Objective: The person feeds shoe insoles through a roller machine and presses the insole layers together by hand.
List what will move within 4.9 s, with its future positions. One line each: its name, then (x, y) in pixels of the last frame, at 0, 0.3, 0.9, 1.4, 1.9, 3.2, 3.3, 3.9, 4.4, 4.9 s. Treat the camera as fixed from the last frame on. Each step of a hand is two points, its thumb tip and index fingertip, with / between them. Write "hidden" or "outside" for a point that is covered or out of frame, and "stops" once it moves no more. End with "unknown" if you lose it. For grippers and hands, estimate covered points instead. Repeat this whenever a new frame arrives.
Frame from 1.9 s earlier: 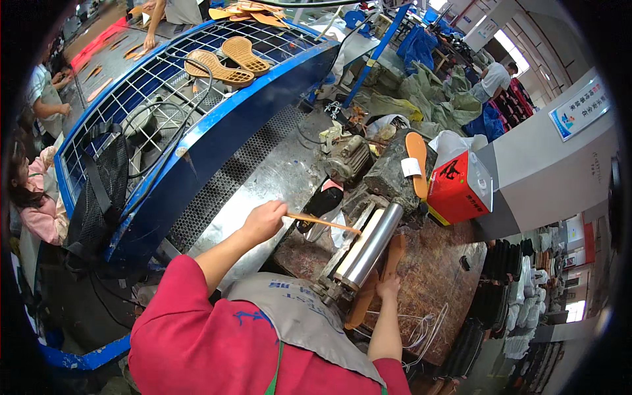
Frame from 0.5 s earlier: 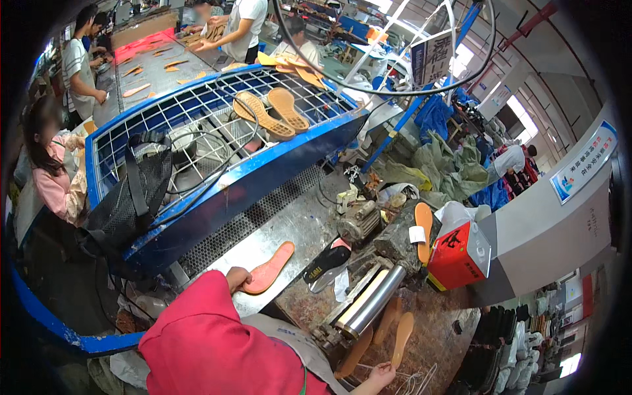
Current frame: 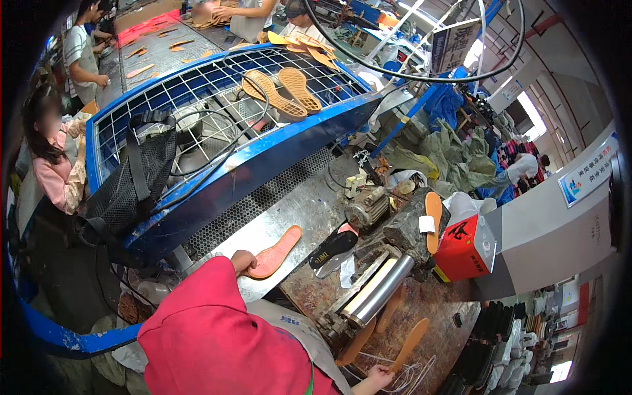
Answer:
orange insole with pink underside: (411, 344) (423, 341) (415, 328) (413, 328) (412, 331) (413, 332) (415, 333) (418, 325) (416, 312) (417, 324)
right hand: (395, 373)/(393, 365) (403, 366)/(400, 360) (404, 359)/(400, 352) (404, 358)/(400, 352) (403, 360)/(399, 354) (405, 358)/(400, 353) (406, 360)/(401, 354) (410, 353)/(404, 349) (411, 342)/(409, 339) (407, 351)/(402, 347)

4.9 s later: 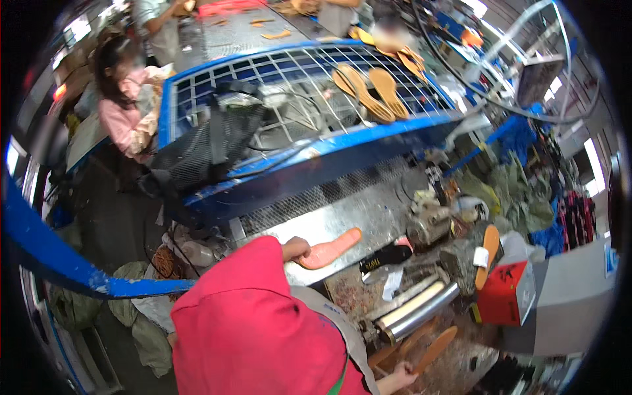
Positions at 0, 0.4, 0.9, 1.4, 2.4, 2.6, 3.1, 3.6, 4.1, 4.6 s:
orange insole with pink underside: (331, 249) (321, 228) (275, 209) (274, 213) (287, 197) stops
orange insole with pink underside: (436, 349) (436, 352) (432, 353) (431, 341) (410, 266) (402, 250) (347, 175) (373, 161) (394, 172) (394, 172)
left hand: (306, 254)/(307, 252) (293, 234)/(295, 233) (250, 210)/(249, 203) (249, 214)/(247, 208) (379, 246)/(389, 244) (368, 229)/(374, 224) (335, 167)/(331, 166) (367, 173)/(371, 172) (400, 276)/(442, 286) (389, 331)/(436, 330)
right hand: (417, 372)/(414, 367) (418, 378)/(417, 369) (414, 378)/(414, 371) (437, 370)/(434, 365) (416, 352)/(415, 348) (390, 379)/(389, 377) (356, 394)/(355, 394) (390, 386)/(386, 386) (440, 309)/(449, 304) (434, 338)/(442, 337)

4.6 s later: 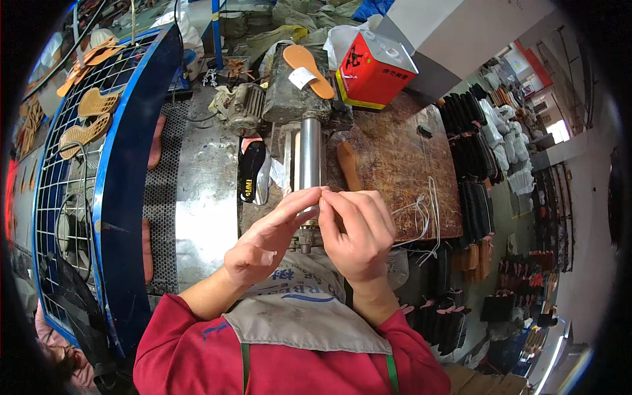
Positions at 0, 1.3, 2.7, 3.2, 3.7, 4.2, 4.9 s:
left hand: (267, 263)/(320, 192) (273, 262)/(321, 197) (291, 261)/(330, 213) (290, 263)/(331, 214) (287, 264)/(330, 218) (283, 264)/(328, 219) (247, 236)/(297, 199)
right hand: (329, 200)/(332, 192) (330, 202)/(333, 198) (341, 211)/(345, 213) (345, 210)/(353, 215) (348, 211)/(354, 216) (348, 212)/(355, 217) (342, 218)/(350, 220)

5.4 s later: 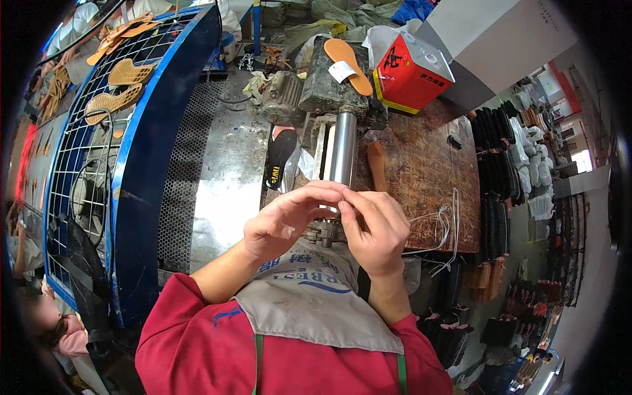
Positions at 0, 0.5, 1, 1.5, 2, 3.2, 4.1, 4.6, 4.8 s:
orange insole with pink underside: (366, 208) (366, 208) (366, 208) (366, 208) (366, 208) (375, 175) (288, 156) (221, 190) (197, 211)
left hand: (282, 233)/(339, 194) (298, 249)/(343, 198) (290, 246)/(347, 204) (284, 240)/(348, 195) (274, 207)/(326, 175) (274, 191)/(269, 182) (262, 169)/(264, 157) (206, 210)/(202, 210) (189, 232)/(188, 234)
right hand: (349, 201)/(352, 191) (354, 202)/(357, 198) (352, 206)/(361, 212) (350, 210)/(360, 215) (385, 181)/(388, 194) (386, 182)/(384, 161) (378, 192)/(386, 179) stops

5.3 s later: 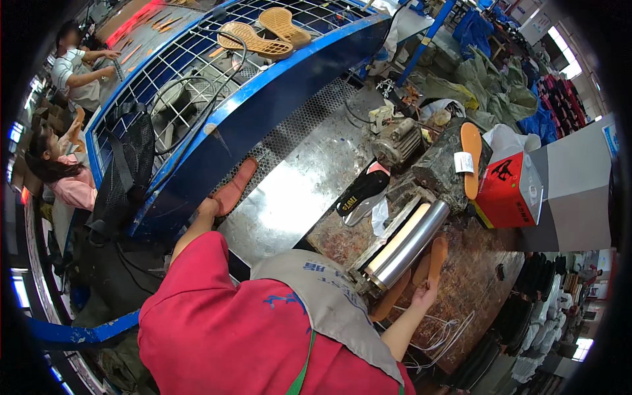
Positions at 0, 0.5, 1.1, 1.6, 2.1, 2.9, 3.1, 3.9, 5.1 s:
orange insole with pink underside: (436, 261) (459, 284) (466, 279) (444, 277) (421, 251) (351, 191) (317, 173) hidden hidden
left hand: (219, 197)/(214, 193) (218, 195)/(214, 190) (227, 192)/(224, 191) (222, 192)/(218, 189) (274, 171)/(274, 160) (325, 188)/(329, 180) (292, 179)/(291, 173) (299, 116)/(294, 116) (298, 230)/(289, 214)
right hand: (434, 280)/(434, 278) (447, 313)/(445, 308) (461, 313)/(460, 307) (463, 301)/(460, 298) (447, 271)/(442, 270) (427, 308)/(436, 303) (425, 312)/(434, 306) (412, 312)/(421, 306) (402, 289)/(408, 286)

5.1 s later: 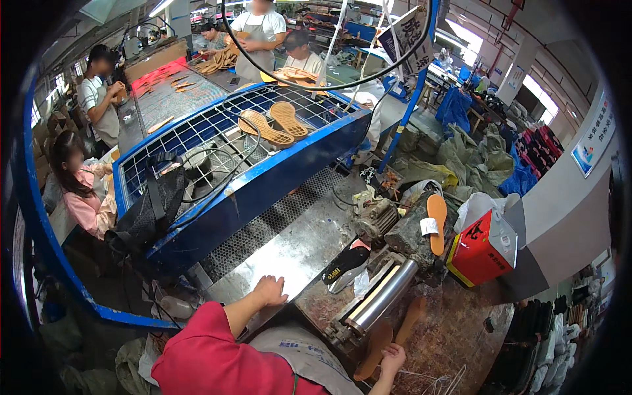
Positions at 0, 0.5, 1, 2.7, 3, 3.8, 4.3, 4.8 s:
orange insole with pink underside: (374, 351) (378, 347) (383, 346) (422, 318) (424, 310) (361, 271) (291, 261) (245, 257)
left hand: (285, 295)/(278, 282) (286, 296)/(277, 281) (283, 294)/(275, 276) (279, 291)/(274, 271) (276, 291)/(273, 275) (323, 264)/(331, 257) (261, 270)/(259, 266) (228, 269)/(226, 268)
right hand: (384, 347)/(390, 344) (362, 354)/(386, 350) (365, 352)/(384, 349) (410, 343)/(419, 335) (409, 327)/(415, 315) (401, 331)/(413, 329) (395, 332)/(412, 330) (409, 335)/(411, 333)

